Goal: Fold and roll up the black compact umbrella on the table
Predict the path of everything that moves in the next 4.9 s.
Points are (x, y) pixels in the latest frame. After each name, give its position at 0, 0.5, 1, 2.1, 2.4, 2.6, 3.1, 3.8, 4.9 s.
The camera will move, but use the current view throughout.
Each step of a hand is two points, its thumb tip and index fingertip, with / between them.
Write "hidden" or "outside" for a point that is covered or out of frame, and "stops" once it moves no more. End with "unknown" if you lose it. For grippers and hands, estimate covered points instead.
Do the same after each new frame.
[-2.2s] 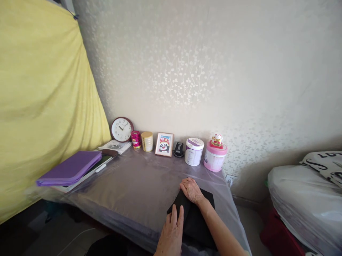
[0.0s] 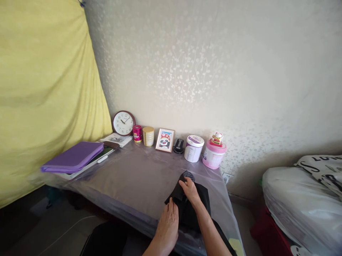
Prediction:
left hand: (170, 226)/(176, 202) (175, 216)/(177, 202) (178, 211)/(179, 197) (173, 215)/(177, 196) (174, 214)/(178, 196) (176, 214)/(177, 196) (171, 225)/(176, 196) stops
right hand: (180, 180)/(181, 177) (177, 181)/(175, 186) (175, 188)/(171, 189) (195, 173)/(192, 174) (209, 187)/(206, 191) (205, 195)/(203, 198) (197, 188)/(199, 196) (180, 181)/(180, 178) (177, 194)/(171, 192)

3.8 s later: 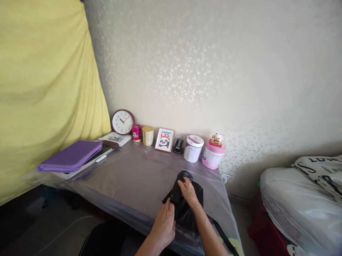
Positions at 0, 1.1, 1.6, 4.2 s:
left hand: (171, 222)/(173, 201) (170, 224)/(177, 200) (167, 229)/(175, 196) (169, 227)/(170, 197)
right hand: (180, 181)/(180, 178) (177, 194)/(171, 192) (180, 175)/(176, 179) (206, 200)/(202, 198)

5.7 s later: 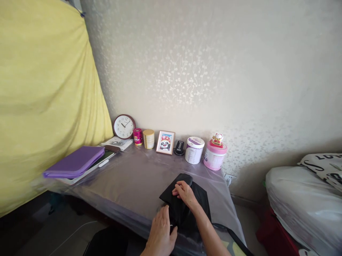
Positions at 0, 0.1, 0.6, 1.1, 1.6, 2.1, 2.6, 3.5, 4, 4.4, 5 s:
left hand: (171, 226)/(169, 207) (171, 222)/(170, 204) (174, 227)/(179, 204) (173, 228)/(176, 202) (173, 228)/(176, 205) (168, 235)/(176, 202) (168, 232)/(176, 202) (167, 231)/(175, 202) (170, 233)/(175, 207) (171, 226)/(172, 204) (177, 219)/(180, 209)
right hand: (176, 185)/(175, 185) (176, 185)/(175, 186) (177, 187)/(174, 187) (177, 187)/(174, 187) (175, 197)/(170, 197) (178, 179)/(177, 183) (208, 184)/(205, 184) (199, 189)/(200, 197) (182, 181)/(182, 180) (178, 180)/(175, 184) (174, 187)/(171, 191)

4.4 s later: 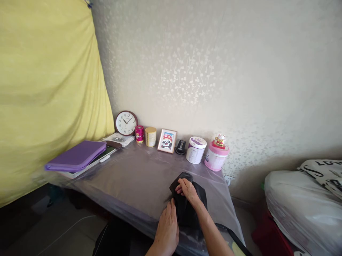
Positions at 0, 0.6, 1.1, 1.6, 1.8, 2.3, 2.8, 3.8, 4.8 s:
left hand: (172, 224)/(173, 203) (179, 218)/(182, 208) (178, 220)/(179, 201) (173, 220)/(177, 201) (174, 220)/(175, 200) (174, 218)/(176, 199) (175, 218)/(175, 199) (168, 231)/(174, 200) (182, 219)/(184, 206)
right hand: (180, 180)/(176, 183) (176, 186)/(173, 190) (175, 189)/(170, 192) (177, 186)/(173, 190) (179, 178)/(176, 184) (200, 175)/(197, 176) (206, 193)/(203, 196) (186, 180)/(185, 178) (176, 189)/(172, 187)

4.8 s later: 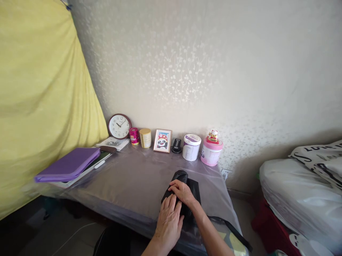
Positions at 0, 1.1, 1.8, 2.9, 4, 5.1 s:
left hand: (179, 215)/(181, 202) (170, 217)/(172, 198) (170, 216)/(170, 198) (166, 223)/(169, 198) (173, 218)/(175, 199) (167, 221)/(168, 196)
right hand: (173, 187)/(169, 185) (182, 168)/(179, 169) (205, 182)/(201, 184) (177, 181)/(177, 179) (168, 187)/(164, 192) (187, 170)/(184, 171)

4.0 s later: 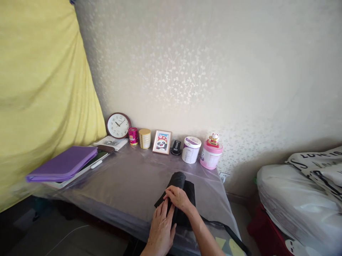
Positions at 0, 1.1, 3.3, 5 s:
black compact umbrella: (177, 199) (178, 200) (177, 200) (177, 207)
left hand: (172, 223)/(175, 203) (167, 226)/(168, 200) (164, 228)/(170, 202) unknown
right hand: (168, 191)/(164, 195) (187, 173)/(183, 174) (176, 185)/(182, 179) (178, 193)/(187, 188)

